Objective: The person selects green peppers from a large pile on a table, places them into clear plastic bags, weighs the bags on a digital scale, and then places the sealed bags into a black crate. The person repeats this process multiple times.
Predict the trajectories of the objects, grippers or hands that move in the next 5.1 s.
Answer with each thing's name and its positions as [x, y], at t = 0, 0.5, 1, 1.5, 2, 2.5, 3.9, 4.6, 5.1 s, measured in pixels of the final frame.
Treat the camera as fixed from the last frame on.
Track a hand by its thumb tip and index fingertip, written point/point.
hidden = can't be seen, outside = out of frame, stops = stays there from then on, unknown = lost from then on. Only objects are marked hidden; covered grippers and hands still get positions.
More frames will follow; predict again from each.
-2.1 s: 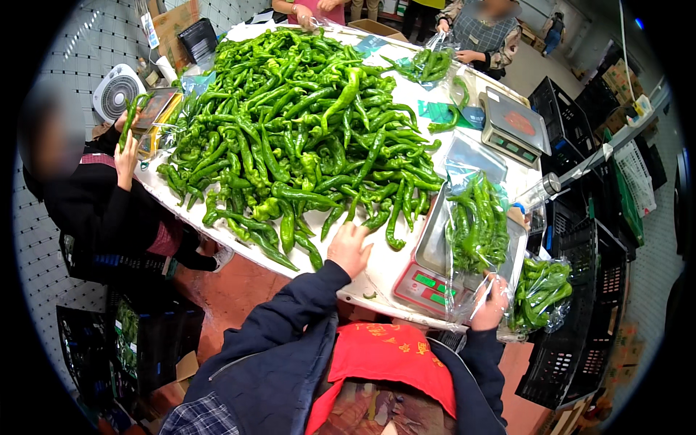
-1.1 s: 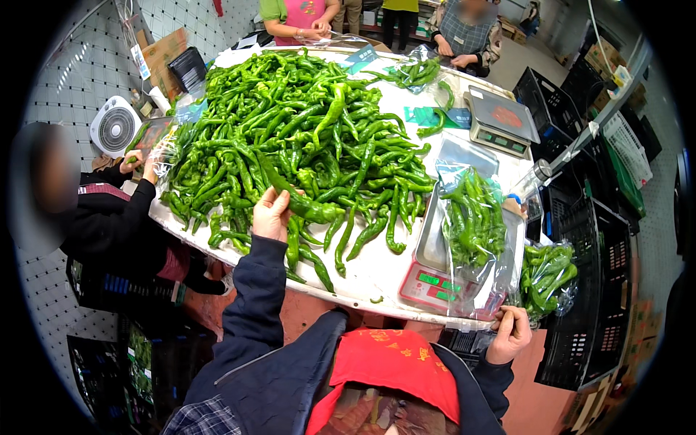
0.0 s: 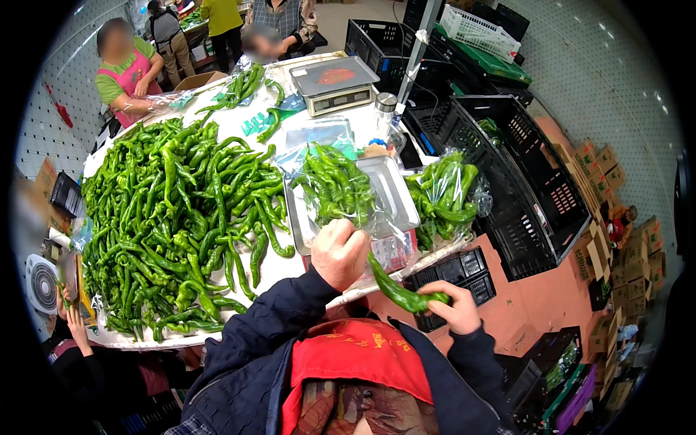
long green pepper: [399, 291] [367, 229] [352, 205] hidden hidden hidden hidden hidden hidden
left hand: [361, 244]/[358, 246] [368, 255]/[372, 249] [364, 257]/[365, 251] [367, 274]/[374, 257] [398, 300]/[416, 293] [312, 269]/[311, 238] [310, 281]/[309, 261] [324, 310]/[317, 307] [324, 313]/[326, 314]
right hand: [430, 303]/[423, 291] [393, 239]/[377, 226] [359, 224]/[368, 205] [368, 227]/[376, 216] [415, 257]/[431, 236] [407, 257]/[401, 238] [408, 264]/[410, 247] [412, 290]/[410, 277] [329, 305]/[327, 300]

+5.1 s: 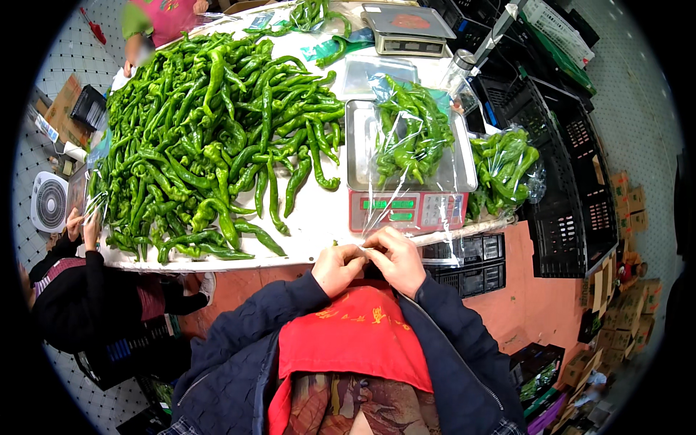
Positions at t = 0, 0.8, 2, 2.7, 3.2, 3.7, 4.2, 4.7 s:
left hand: [361, 259]/[362, 262] [369, 228]/[364, 237] [377, 191]/[385, 195] [381, 171]/[387, 179] [364, 147]/[368, 161] [357, 157]/[350, 167] [363, 144]/[357, 154] [366, 148]/[356, 146]
right hand: [371, 252]/[371, 246] [382, 275]/[386, 270] [459, 217]/[448, 213] [455, 207]/[449, 200] [458, 172]/[446, 182] [438, 170]/[445, 178] [445, 161]/[449, 164] [440, 155]/[440, 155]

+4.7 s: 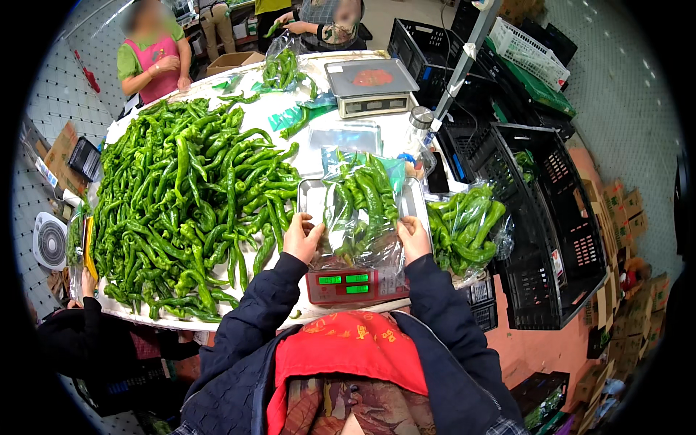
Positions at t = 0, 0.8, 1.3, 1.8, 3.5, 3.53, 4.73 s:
clear plastic bag filled with green peppers: [361, 208] [365, 213] [298, 232] [319, 245] [530, 195] [529, 195] [534, 183]
left hand: [321, 225]/[314, 222] [333, 237]/[333, 223] [258, 234]/[295, 218] [271, 244]/[293, 228] [383, 215]/[400, 224] [383, 215]/[400, 224] [355, 249]/[368, 253]
right hand: [398, 222]/[400, 220] [409, 224]/[399, 200] [331, 292]/[319, 257] [361, 259]/[357, 239] [530, 201]/[532, 207] [528, 201]/[531, 206] [537, 172]/[540, 167]

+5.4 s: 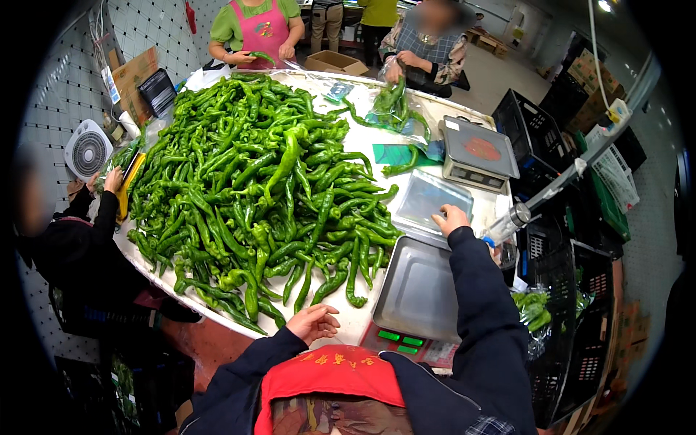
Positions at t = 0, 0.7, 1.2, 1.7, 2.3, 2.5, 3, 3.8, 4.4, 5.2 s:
empty clear plastic bag with green header: [433, 204] [431, 212] [433, 210] [433, 212] [432, 196] [437, 200] [437, 218] [426, 229] [479, 240] [447, 286]
left hand: [323, 308]/[335, 313] [322, 301]/[333, 305] [322, 299]/[333, 303] [319, 300]/[330, 305] [322, 297]/[334, 301] [340, 291]/[350, 295] [421, 222]/[421, 199] [403, 197]/[402, 198] [374, 169]/[367, 158] [419, 354]/[437, 327]
right hand: [433, 216]/[442, 211] [432, 217]/[435, 217] [441, 211]/[441, 213] [438, 217]/[445, 209] [453, 202]/[458, 203] [453, 208]/[458, 207] [429, 248]/[432, 247] [443, 234]/[437, 239] [501, 277]/[493, 276] [426, 330]/[422, 323]

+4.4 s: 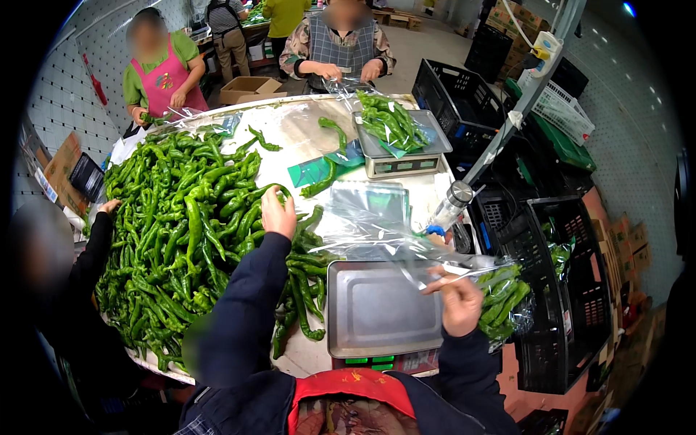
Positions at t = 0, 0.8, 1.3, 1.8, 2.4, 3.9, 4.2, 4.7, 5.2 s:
empty clear plastic bag with green header: [408, 252] [391, 305] [385, 307] [395, 319] [399, 313] [467, 407] [464, 409] [478, 392] [497, 375]
left hand: [289, 199]/[279, 190] [386, 378]/[393, 350] [362, 345]/[364, 339] [367, 358]/[371, 364] [383, 354]/[376, 354] outside outside outside outside
right hand: [445, 284]/[436, 285] [387, 351]/[382, 343] [385, 367]/[378, 359] [401, 372]/[392, 368] [378, 382]/[380, 366] [465, 379]/[482, 365] [457, 387]/[478, 369] [464, 393]/[486, 362] [482, 376]/[482, 352]

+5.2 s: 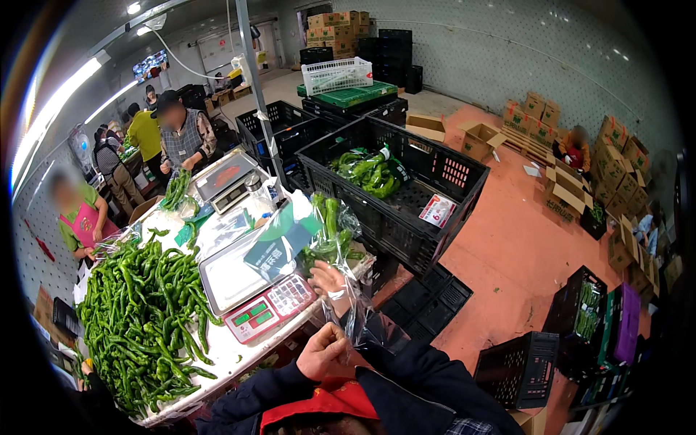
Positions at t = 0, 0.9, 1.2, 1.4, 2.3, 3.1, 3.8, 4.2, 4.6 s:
empty clear plastic bag with green header: [310, 261] [284, 276] [265, 288] [242, 306] [290, 293] [216, 371] [156, 379] [162, 372] [160, 368]
left hand: [346, 342]/[343, 345] [353, 349]/[353, 351] [347, 352]/[348, 355] [339, 353]/[340, 354] [378, 351]/[370, 352] [307, 355]/[304, 360] [193, 383]/[192, 380] [194, 373]/[195, 371] [191, 370]/[193, 369]
right hand: [317, 275]/[317, 262] [311, 278]/[288, 284] [302, 292]/[287, 272] [277, 310]/[256, 313] [308, 297]/[281, 307] [244, 351]/[238, 373] [190, 350]/[190, 353] [143, 335]/[135, 335] [104, 266]/[92, 250]

